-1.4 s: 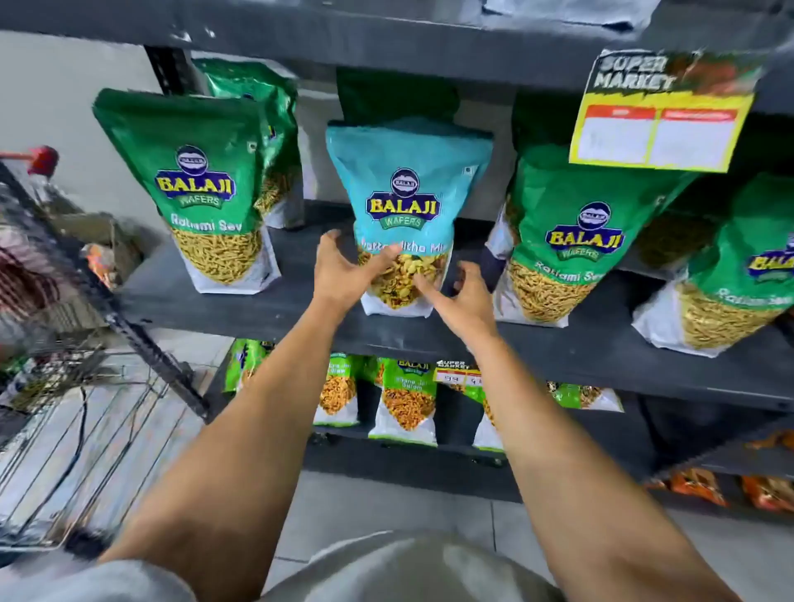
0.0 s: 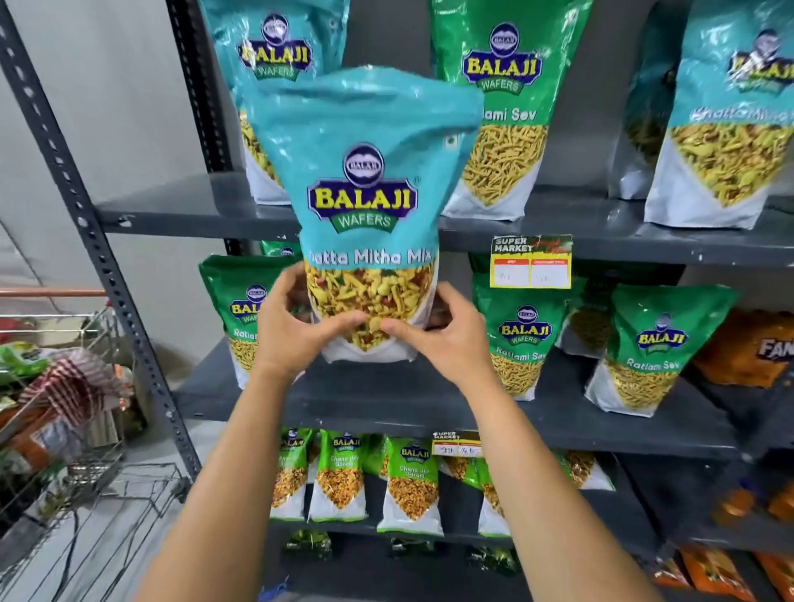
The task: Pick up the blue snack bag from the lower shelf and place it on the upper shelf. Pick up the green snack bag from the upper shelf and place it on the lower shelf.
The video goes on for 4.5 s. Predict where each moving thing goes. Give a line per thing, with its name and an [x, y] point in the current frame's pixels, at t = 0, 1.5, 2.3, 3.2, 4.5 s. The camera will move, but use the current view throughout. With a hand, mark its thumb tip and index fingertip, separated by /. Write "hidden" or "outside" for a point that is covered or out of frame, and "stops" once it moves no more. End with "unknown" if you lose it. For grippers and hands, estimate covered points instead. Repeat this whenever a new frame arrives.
blue Balaji Khatta Mitha Mix snack bag: [366, 217] [375, 191] stops
green Balaji Ratlami Sev snack bag: [506, 99] [506, 99] [521, 98] [510, 144] [387, 355]
left hand: [368, 318]/[327, 274] [430, 165]/[424, 153] [514, 154]/[462, 141] [510, 198]/[426, 149] [384, 410]/[369, 374]
right hand: [383, 328]/[410, 302] [498, 181]/[519, 199] [517, 166]/[534, 149] [521, 213]/[540, 181] [401, 409]/[422, 374]

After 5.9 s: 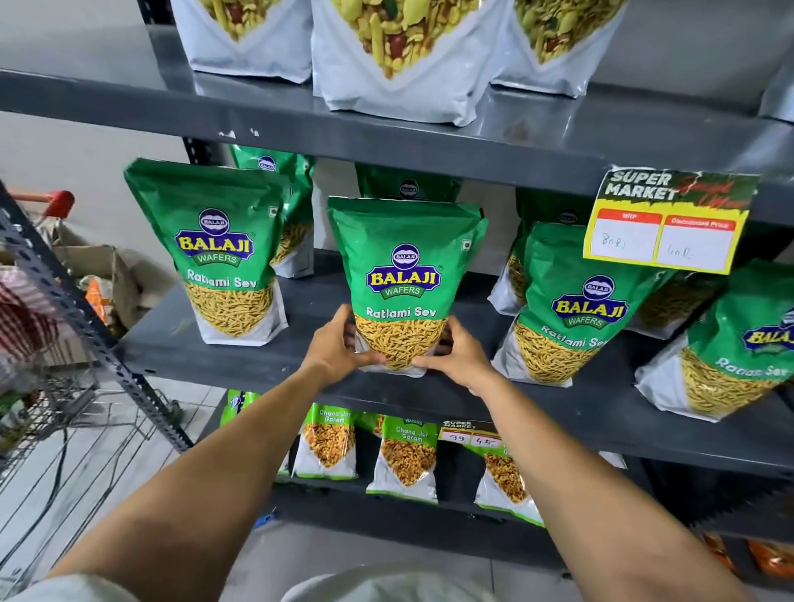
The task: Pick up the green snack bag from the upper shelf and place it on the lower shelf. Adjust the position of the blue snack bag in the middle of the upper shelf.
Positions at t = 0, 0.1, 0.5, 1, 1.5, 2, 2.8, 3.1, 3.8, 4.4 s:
blue Balaji Khatta Mitha Mix snack bag: [403, 43] [403, 43] [403, 43] [403, 43] [403, 43] outside outside outside outside outside
left hand: [385, 362]/[364, 321] [384, 361]/[363, 319] [383, 364]/[363, 320] [328, 264]/[322, 262] outside outside [618, 28]/outside [604, 43]/outside [602, 43]/outside [604, 38]/outside
right hand: [412, 363]/[431, 327] [411, 363]/[430, 327] [411, 365]/[434, 329] [477, 305]/[503, 338] outside [504, 1]/outside [665, 37]/[695, 6] [638, 77]/[684, 18] [644, 77]/[703, 11] [639, 73]/[686, 20]

